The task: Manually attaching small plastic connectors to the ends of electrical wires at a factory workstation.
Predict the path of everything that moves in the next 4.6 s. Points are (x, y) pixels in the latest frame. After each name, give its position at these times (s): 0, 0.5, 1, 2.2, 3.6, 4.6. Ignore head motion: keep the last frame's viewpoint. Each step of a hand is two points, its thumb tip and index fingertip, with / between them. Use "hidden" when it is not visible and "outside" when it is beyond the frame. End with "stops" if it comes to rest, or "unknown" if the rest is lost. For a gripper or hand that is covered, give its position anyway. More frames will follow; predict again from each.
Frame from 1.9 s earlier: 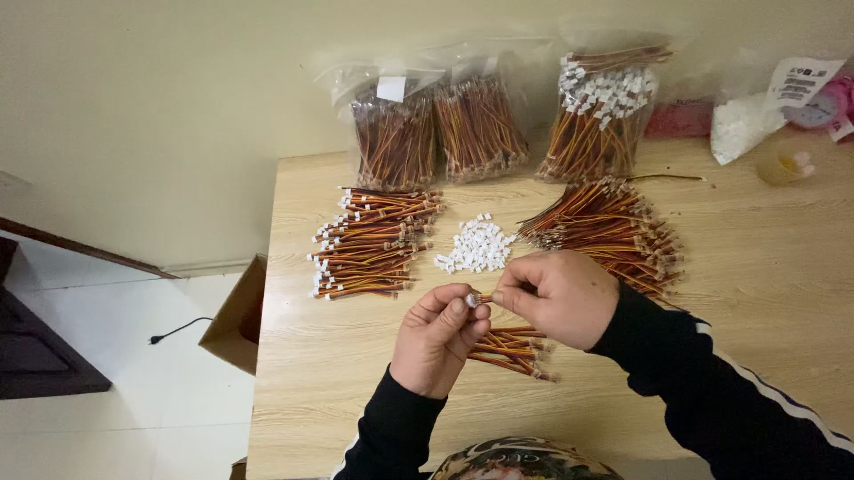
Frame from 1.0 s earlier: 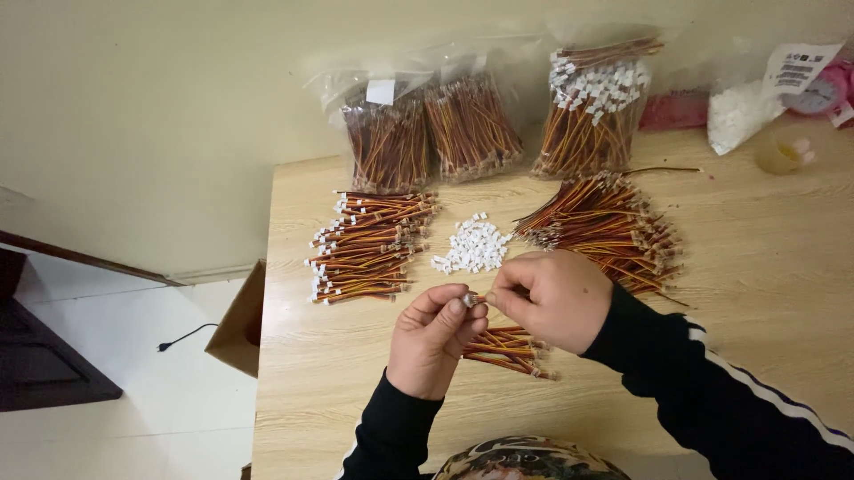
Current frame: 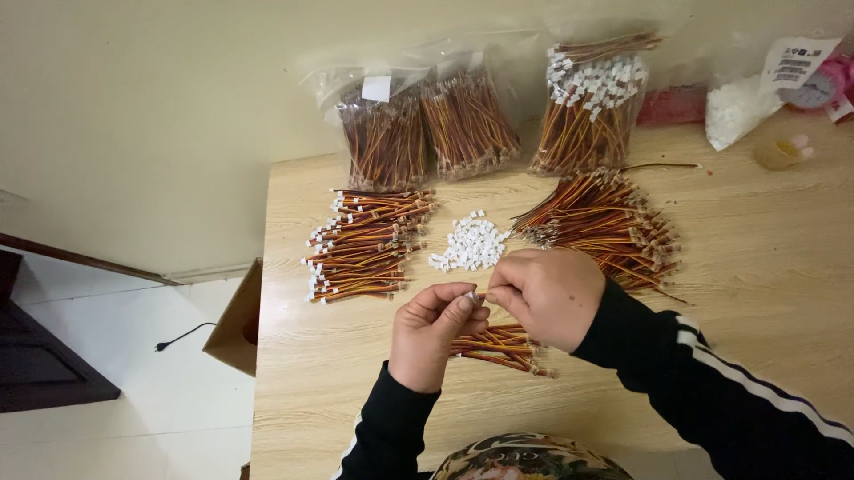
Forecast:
right hand: (488, 291)/(506, 297) (484, 298)/(497, 300) (488, 285)/(503, 294) (483, 288)/(490, 293) (480, 290)/(488, 290) (475, 294)/(486, 305)

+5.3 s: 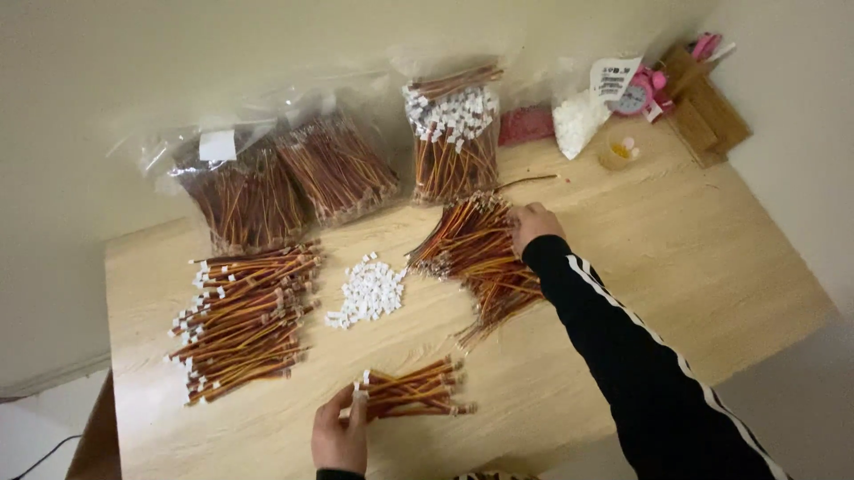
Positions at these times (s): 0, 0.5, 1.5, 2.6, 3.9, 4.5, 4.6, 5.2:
red, orange and brown wire: hidden (491, 206) (407, 352) (380, 378) (392, 379) (409, 357) (412, 358) (407, 348)
left hand: (360, 396)/(352, 386) (363, 378)/(358, 358) (397, 360)/(406, 361) (372, 385)/(376, 381) (380, 380)/(386, 381) (358, 351)/(352, 345) (349, 341)/(344, 332) (352, 342)/(344, 341)
right hand: (519, 213)/(507, 221) (525, 216)/(519, 205) (403, 343)/(415, 350) (380, 379)/(394, 372) (398, 380)/(407, 377) (413, 358)/(423, 361) (418, 360)/(425, 361) (412, 346)/(417, 350)

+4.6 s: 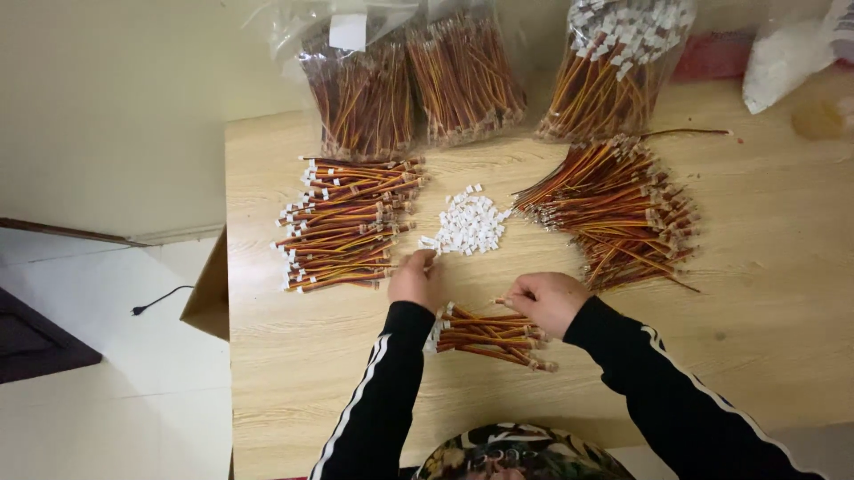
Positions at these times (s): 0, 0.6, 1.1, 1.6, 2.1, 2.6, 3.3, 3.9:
red, orange and brown wire: (504, 301) (507, 291) (502, 319) (500, 348) (493, 345) stops
small white plastic connector: hidden hidden (465, 298) (474, 333) (474, 337) stops
left hand: (438, 267)/(433, 257) (440, 268)/(431, 265) (465, 306)/(463, 293) (466, 337)/(472, 318) (465, 341)/(473, 324) (467, 344)/(474, 328) (464, 343)/(470, 326) (463, 348)/(467, 332)
right hand: (512, 305)/(517, 308) (514, 291)/(517, 296) (513, 316)/(517, 322) (513, 347)/(523, 353) (508, 353)/(521, 357) (506, 351)/(524, 349) (505, 349)/(526, 354) (499, 341)/(517, 350)

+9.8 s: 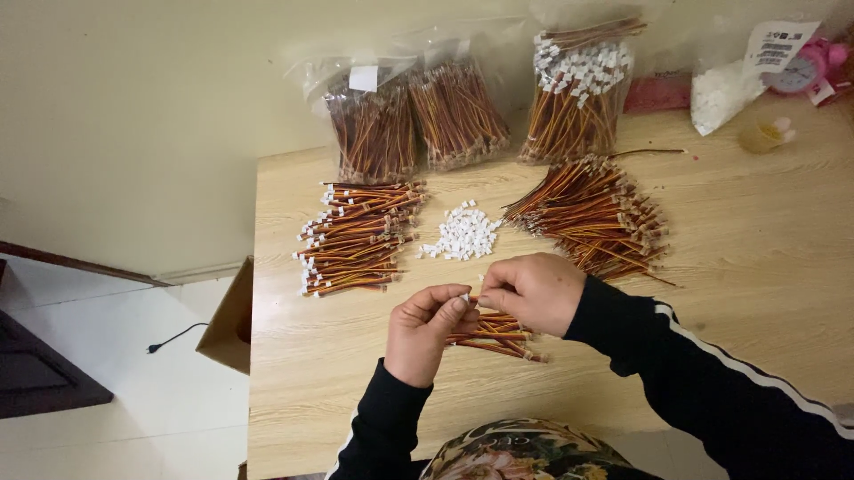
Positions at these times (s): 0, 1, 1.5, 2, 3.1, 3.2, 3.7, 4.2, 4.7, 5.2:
red, orange and brown wire: (475, 299) (468, 305) (485, 324) hidden hidden hidden hidden hidden hidden hidden
small white plastic connector: (464, 297) (454, 300) (442, 322) hidden hidden hidden hidden hidden hidden hidden
red, orange and brown wire: hidden hidden hidden (601, 223) (531, 275) (529, 274) (487, 303) (489, 312) (515, 281) (508, 274)
left hand: (462, 301)/(467, 289) (457, 314)/(461, 308) (449, 329)/(440, 320) (496, 299)/(491, 275) (476, 302)/(480, 305) (470, 299)/(475, 304) (476, 303)/(476, 306) (487, 313)/(484, 317) (483, 286)/(489, 275) (470, 271)/(472, 270)
right hand: (484, 302)/(492, 299) (470, 301)/(492, 315) (624, 266)/(631, 255) (636, 245)/(640, 233) (594, 244)/(591, 257) (583, 237)/(579, 221) (492, 303)/(496, 302) (497, 314)/(499, 317) (522, 282)/(521, 288) (517, 275)/(518, 281)

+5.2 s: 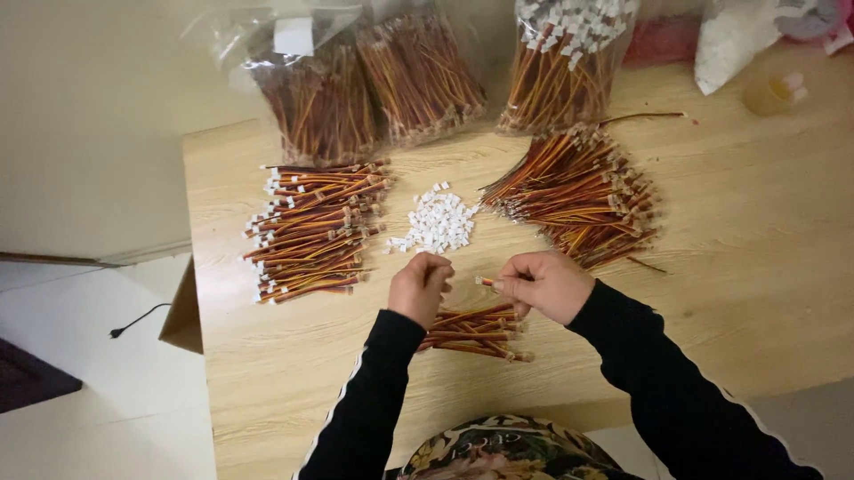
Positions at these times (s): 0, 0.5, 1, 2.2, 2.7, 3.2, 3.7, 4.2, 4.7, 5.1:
red, orange and brown wire: (490, 283) (470, 325) (463, 345) stops
small white plastic connector: (450, 297) (444, 314) (445, 332) (447, 333) (446, 329) (443, 331) (449, 333) stops
left hand: (447, 270)/(449, 267) (434, 315)/(444, 300) (438, 341)/(443, 317) (438, 340)/(442, 323) (435, 335)/(440, 318) (435, 337)/(440, 320) (443, 340)/(445, 323) (439, 341)/(442, 324) (450, 347)/(450, 325) (450, 343)/(453, 326)
right hand: (500, 284)/(501, 290) (480, 328)/(484, 333) (479, 356)/(483, 364) (474, 354)/(490, 355) (472, 350)/(487, 353) (471, 349)/(483, 348) (474, 348)/(482, 344) (472, 351)/(481, 350) (477, 350)/(480, 343) (477, 351)/(484, 350)

